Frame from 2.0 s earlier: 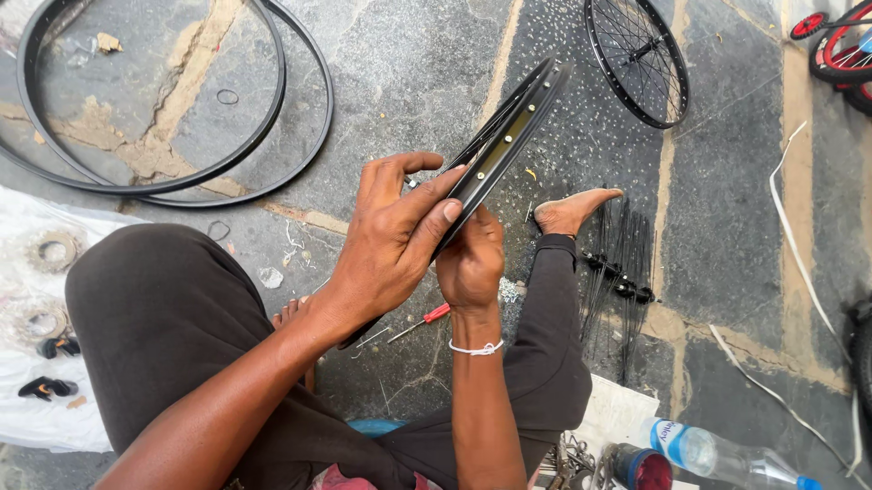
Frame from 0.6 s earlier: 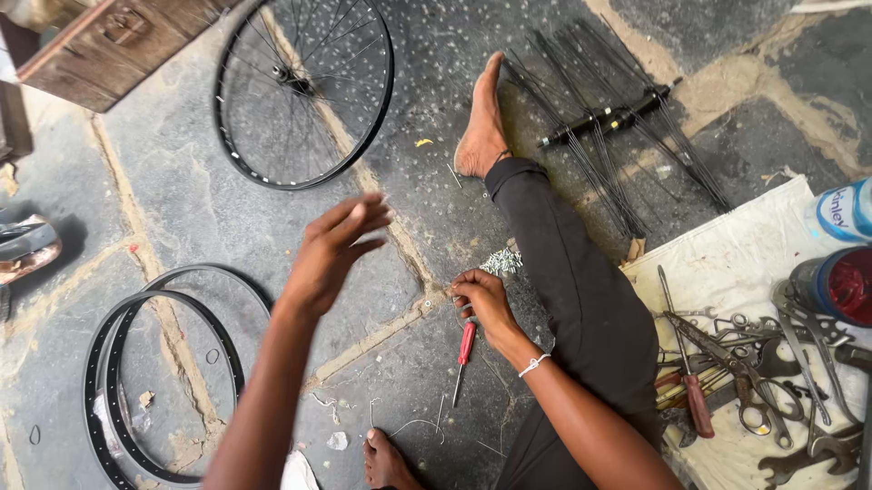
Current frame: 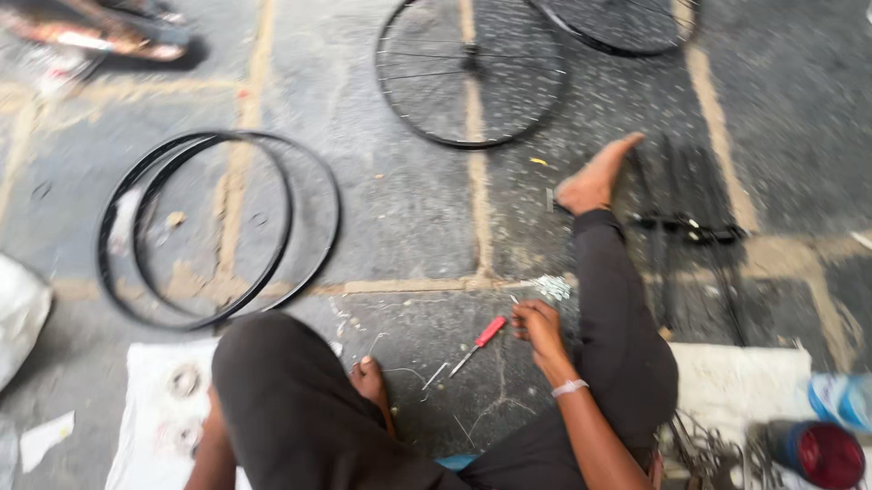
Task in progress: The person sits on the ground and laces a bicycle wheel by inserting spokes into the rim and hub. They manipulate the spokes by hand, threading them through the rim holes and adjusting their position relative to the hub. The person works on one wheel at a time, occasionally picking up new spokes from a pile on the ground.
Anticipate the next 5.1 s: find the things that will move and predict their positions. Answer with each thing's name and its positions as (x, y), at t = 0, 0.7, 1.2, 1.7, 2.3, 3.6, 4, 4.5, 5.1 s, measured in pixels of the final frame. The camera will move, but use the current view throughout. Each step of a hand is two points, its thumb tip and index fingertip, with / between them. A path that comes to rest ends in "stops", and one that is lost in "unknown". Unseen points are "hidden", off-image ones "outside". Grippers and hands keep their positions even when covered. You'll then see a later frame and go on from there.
bare black bicycle rim: (195, 231) (162, 244) (175, 256) (154, 195) (335, 196) (310, 169) (318, 166) (283, 233) (363, 281)
red-handled screwdriver: (481, 342) (481, 342) (481, 342) (481, 342) (481, 342) (498, 355) (499, 356) (503, 351) (613, 323)
left hand: (201, 326)/(212, 327) (173, 323)/(185, 325) (200, 332)/(210, 345) (91, 236)/(125, 245) (326, 111)/(330, 149) (320, 147)/(289, 136) (325, 134)/(294, 126) (203, 243)/(211, 249) (312, 383)/(307, 390)
right hand: (517, 308)/(516, 309) (500, 353)/(503, 351) (485, 364)/(491, 358) (480, 364)/(486, 358) (418, 327)/(449, 275) (510, 332)/(514, 326) (504, 338)/(506, 333) (521, 345)/(523, 353) (594, 339)/(602, 342)

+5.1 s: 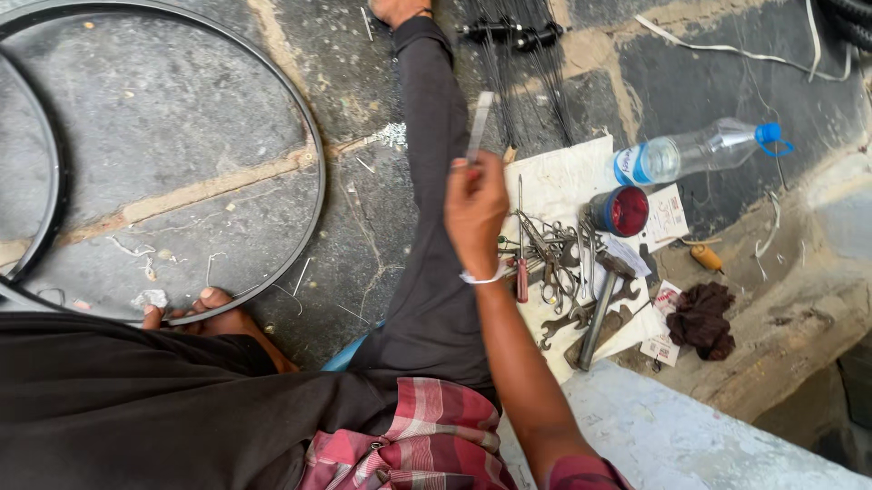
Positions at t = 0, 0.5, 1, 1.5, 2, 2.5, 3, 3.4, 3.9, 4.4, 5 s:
black hub with loose spokes: (488, 30) (488, 30) (488, 30) (482, 16) (486, 22) outside outside (106, 32) (175, 245) (235, 230) (175, 213)
red-handled screwdriver: (476, 147) (515, 257) stops
left hand: (146, 310)/(143, 320) (172, 318)/(163, 328) (180, 313)/(163, 323) (189, 307)/(166, 316) (201, 308)/(172, 315) unknown
right hand: (460, 169)/(468, 170) (500, 193)/(520, 186) (475, 125)/(509, 116) (480, 108)/(500, 90) (469, 119)/(496, 104) (528, 3)/outside (442, 66)/outside unknown

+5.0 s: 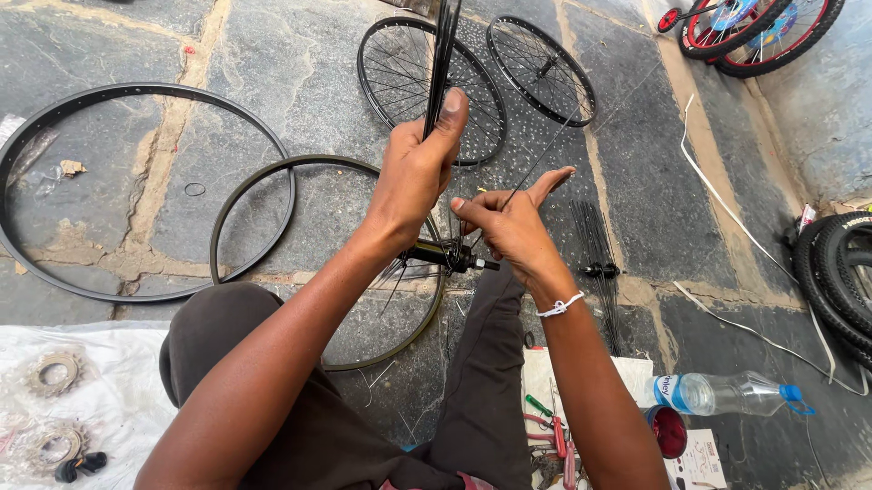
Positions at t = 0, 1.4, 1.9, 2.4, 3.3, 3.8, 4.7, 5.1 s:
black hub with loose spokes: (439, 255) (434, 242) (420, 232) (411, 232) (424, 251) (430, 265) (472, 266) (473, 274)
left hand: (450, 99)/(431, 165) (449, 104)/(434, 165) (447, 93)/(440, 148) (474, 116)/(448, 151) (461, 99)/(476, 145) (461, 169)/(433, 163) (442, 187)/(441, 178) (458, 213)/(453, 176)
right hand: (456, 203)/(462, 228) (457, 222)/(449, 207) (466, 183)/(451, 187) (489, 240)/(478, 252) (467, 196)/(443, 218) (506, 190)/(482, 225) (510, 190)/(485, 226) (507, 201)/(479, 238)

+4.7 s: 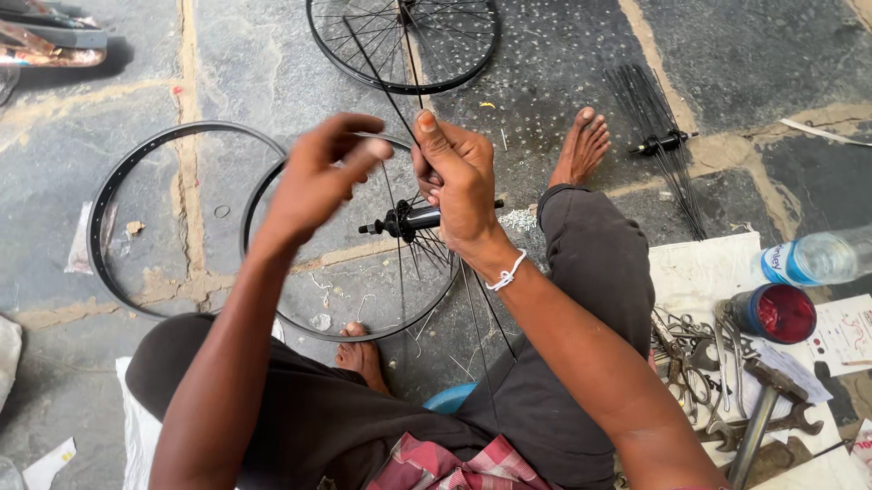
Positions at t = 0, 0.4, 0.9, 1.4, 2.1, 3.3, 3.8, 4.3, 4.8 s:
bare black bicycle rim: (352, 237) (352, 237) (352, 237) (308, 239) (307, 173) (338, 153) (332, 156) (336, 161) (338, 198)
black hub with loose spokes: (420, 219) (422, 228) (440, 208) (454, 196) (463, 216) (460, 219) (459, 231) (457, 235) (416, 262)
left hand: (366, 140)/(378, 126) (421, 156)/(405, 116) (229, 172)/(202, 163) (202, 251)/(207, 272) (325, 157)/(318, 174) (383, 197)/(364, 205) (352, 174)/(335, 174) (358, 182)/(346, 198) (347, 178)/(322, 167)
right hand: (432, 118)/(425, 168) (428, 133)/(421, 184) (464, 104)/(448, 154) (496, 102)/(476, 148) (516, 123)/(501, 168) (513, 133)/(496, 171) (511, 141)/(495, 175) (493, 145)/(483, 180) (397, 184)/(409, 219)

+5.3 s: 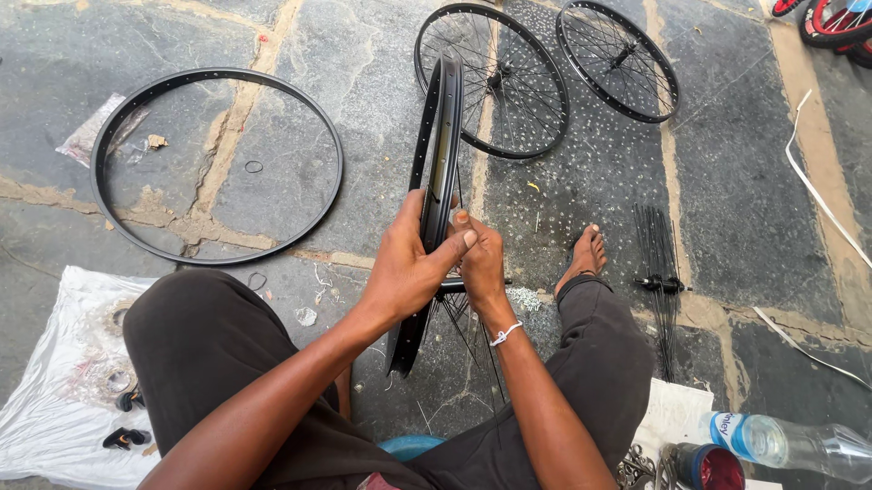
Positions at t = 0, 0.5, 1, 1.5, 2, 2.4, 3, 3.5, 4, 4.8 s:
bare black bicycle rim: (426, 215) (430, 215) (434, 218) (434, 221) (441, 231) (446, 227) (447, 195) (445, 198) (440, 202) (424, 241)
black hub with loose spokes: (456, 284) (457, 285) (460, 287) (454, 289) (453, 280) (467, 260) (466, 208) (466, 209) (452, 210) (396, 256)
small silver spoke nipple: hidden hidden hidden hidden hidden hidden hidden (546, 305) (558, 299) (490, 120)
left hand: (471, 233)/(453, 209) (472, 237)/(454, 218) (473, 238)/(457, 223) (474, 242)/(460, 220) (474, 240)/(475, 256) (464, 233)/(472, 253) (466, 222)/(470, 246) (459, 218)/(457, 249) (451, 222)/(466, 236) (484, 226)/(483, 247)
right hand: (462, 214)/(449, 243) (461, 214)/(452, 249) (466, 220)/(456, 250) (467, 225)/(459, 257) (470, 226)/(451, 243) (561, 255)/(555, 261) (541, 310)/(555, 294) (544, 301)/(548, 300) (560, 297)/(559, 300) (498, 116)/(491, 109)

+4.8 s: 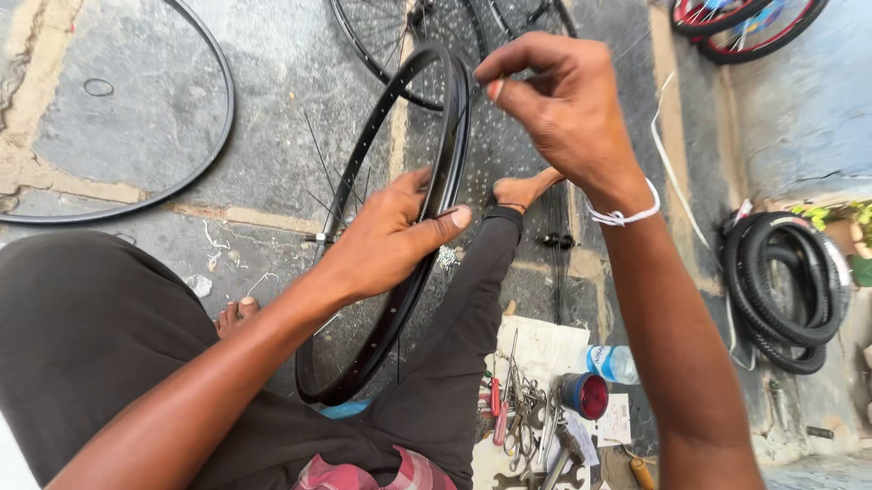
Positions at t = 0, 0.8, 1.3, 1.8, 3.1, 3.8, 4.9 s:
bare black bicycle rim: (384, 225) (373, 231) (385, 234) (391, 231) (352, 237) (353, 236) (360, 231)
black hub with loose spokes: (347, 242) (333, 239) (346, 248) (350, 249) (316, 237) stops
small silver spoke nipple: (481, 86) (473, 90) (461, 63) (468, 79) (461, 70) (470, 71) (471, 67)
small silver spoke nipple: hidden hidden hidden hidden (484, 175) (456, 180) (456, 180)
left hand: (466, 216)/(450, 234) (464, 228)/(455, 232) (465, 224)/(461, 229) (468, 226)/(459, 234) (458, 190)/(456, 204) (466, 190)/(456, 204) (465, 189)/(447, 210)
right hand: (492, 83)/(484, 72) (476, 99)/(490, 101) (453, 91)/(493, 89) (455, 97)/(497, 106) (497, 182)/(477, 169) (468, 183)/(447, 160) (441, 202)/(486, 184)

